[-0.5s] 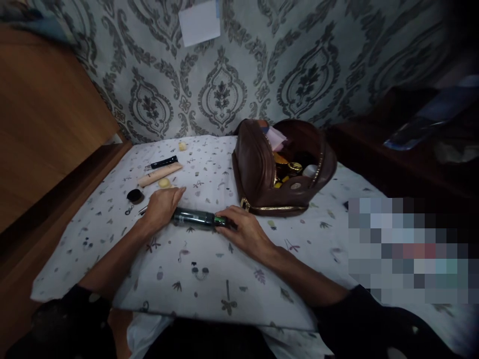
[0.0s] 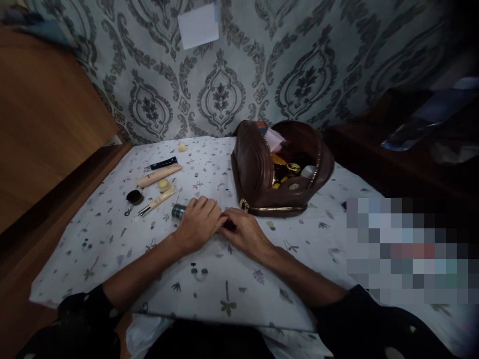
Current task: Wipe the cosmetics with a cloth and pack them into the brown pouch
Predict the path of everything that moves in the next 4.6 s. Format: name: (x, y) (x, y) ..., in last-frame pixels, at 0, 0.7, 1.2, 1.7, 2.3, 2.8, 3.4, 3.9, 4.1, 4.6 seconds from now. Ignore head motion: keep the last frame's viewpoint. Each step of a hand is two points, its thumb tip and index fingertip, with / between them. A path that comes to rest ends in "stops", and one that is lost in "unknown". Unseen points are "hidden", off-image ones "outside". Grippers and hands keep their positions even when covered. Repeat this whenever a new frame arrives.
green cosmetic bottle: (198, 216) (200, 217) (205, 216) (200, 214) (204, 214) (199, 209) (204, 213) (204, 211) (203, 210) (204, 205)
small white cloth: hidden hidden hidden hidden hidden hidden (184, 206) (194, 207) (182, 199) (211, 220)
left hand: (226, 215)/(217, 216) (182, 191)/(178, 203) (213, 202)/(209, 203) (209, 223)/(217, 210) (184, 207)/(192, 196) (205, 229)/(220, 214) (181, 209)/(191, 194) (188, 215)/(201, 200) (180, 203)/(189, 190) (201, 230)/(216, 214)
right hand: (218, 225)/(219, 225) (220, 228)/(214, 219) (218, 225)/(216, 222) (218, 226)/(217, 224) (220, 224)/(215, 215) (219, 224)/(216, 220) (219, 228)/(216, 217) (217, 227)/(221, 225) (219, 227)/(218, 220) (218, 225)/(217, 219)

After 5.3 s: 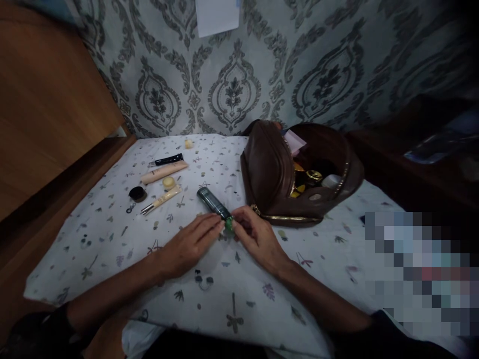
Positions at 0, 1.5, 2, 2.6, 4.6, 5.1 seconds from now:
green cosmetic bottle: (215, 206) (227, 200) (409, 137) (314, 138) (285, 142) hidden
small white cloth: (222, 229) hidden (240, 218) (231, 223) hidden (302, 131)
right hand: (230, 222)/(229, 219) (235, 230)/(236, 197) outside (333, 135)/(325, 124) (294, 144)/(291, 134) (298, 146)/(301, 124)

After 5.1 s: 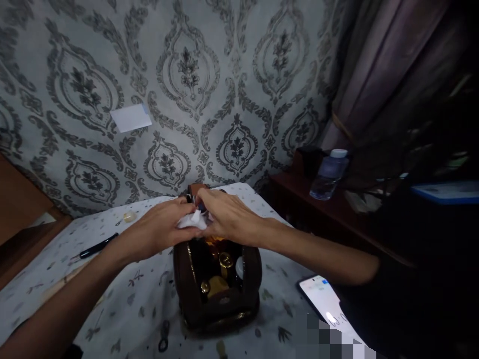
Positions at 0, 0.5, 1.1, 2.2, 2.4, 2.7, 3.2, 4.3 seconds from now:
black tube with silver cap: (96, 247) (96, 247) (96, 247) (96, 247) (96, 247) (96, 247) (96, 247) (114, 305)
small white cloth: (192, 220) (198, 224) (199, 223) (109, 296) (102, 306) (85, 309) (47, 308) (78, 321)
left hand: (200, 228)/(194, 226) (197, 231)/(195, 222) (198, 227)/(196, 216) (120, 299)/(118, 292) (118, 303)/(118, 298) (95, 310)/(102, 290) (47, 309)/(64, 292) (66, 324)/(81, 314)
right hand: (198, 231)/(197, 208) (206, 220)/(202, 220) (205, 210)/(200, 215) (202, 209)/(196, 210) (201, 208)/(196, 211) (194, 210)/(191, 214) outside (118, 346)/(137, 310)

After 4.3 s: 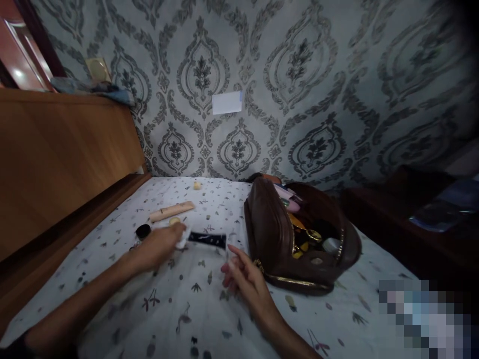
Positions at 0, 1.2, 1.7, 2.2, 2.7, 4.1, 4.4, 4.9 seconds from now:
black tube with silver cap: (205, 239) (207, 277) (202, 281) (191, 271) (200, 285) (192, 277) (194, 278) (198, 282)
small white cloth: (182, 239) (175, 260) (182, 247) (194, 251) (205, 279) hidden hidden (200, 267)
left hand: (176, 237)/(182, 236) (188, 253)/(188, 263) (172, 235)/(196, 243) (212, 266)/(204, 262) (208, 283)/(205, 275) (177, 256)/(172, 262) (188, 254)/(186, 260) (191, 267)/(202, 261)
right hand: (228, 260)/(223, 249) (222, 284)/(219, 281) (205, 297)/(216, 309) (207, 289)/(210, 275) (214, 292)/(214, 288) (216, 288)/(209, 278) (215, 290)/(209, 284) (214, 293)/(211, 292)

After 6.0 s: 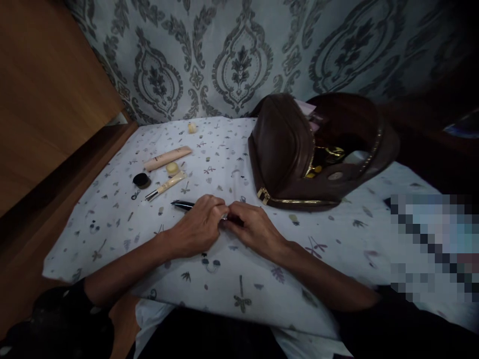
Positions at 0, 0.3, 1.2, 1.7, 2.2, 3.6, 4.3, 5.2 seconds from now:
black tube with silver cap: (191, 206) (190, 207) (197, 201) (204, 205) (198, 200) (204, 195) (285, 212) outside
small white cloth: (223, 214) (221, 214) (215, 215) (187, 197) (224, 217) (226, 210) (236, 180) (269, 198)
left hand: (218, 218)/(231, 211) (206, 217)/(217, 213) (202, 214)/(213, 210) (181, 201)/(188, 198) (215, 221)/(223, 220) (204, 217)/(219, 207) (254, 185)/(255, 182) (262, 200)/(281, 187)
right hand: (224, 219)/(226, 223) (223, 219)/(221, 219) (226, 214)/(221, 214) (225, 214)/(220, 215) (227, 211)/(218, 210) (228, 207)/(230, 216) (333, 243)/(322, 247) outside

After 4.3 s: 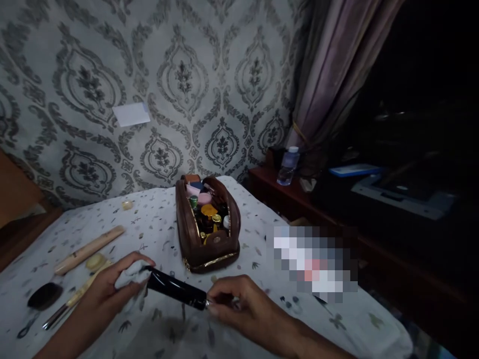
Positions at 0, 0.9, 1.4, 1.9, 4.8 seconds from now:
black tube with silver cap: (178, 290) (285, 225) (219, 188) (197, 205) hidden
small white cloth: (133, 274) (179, 272) (193, 282) (192, 287) hidden
left hand: (148, 274)/(155, 267) (175, 275)/(187, 257) (187, 286)/(199, 273) (191, 290)/(198, 282) unknown
right hand: (208, 308)/(208, 314) (283, 227)/(279, 212) (215, 194)/(211, 189) (200, 207)/(193, 204) (194, 183)/(192, 185)

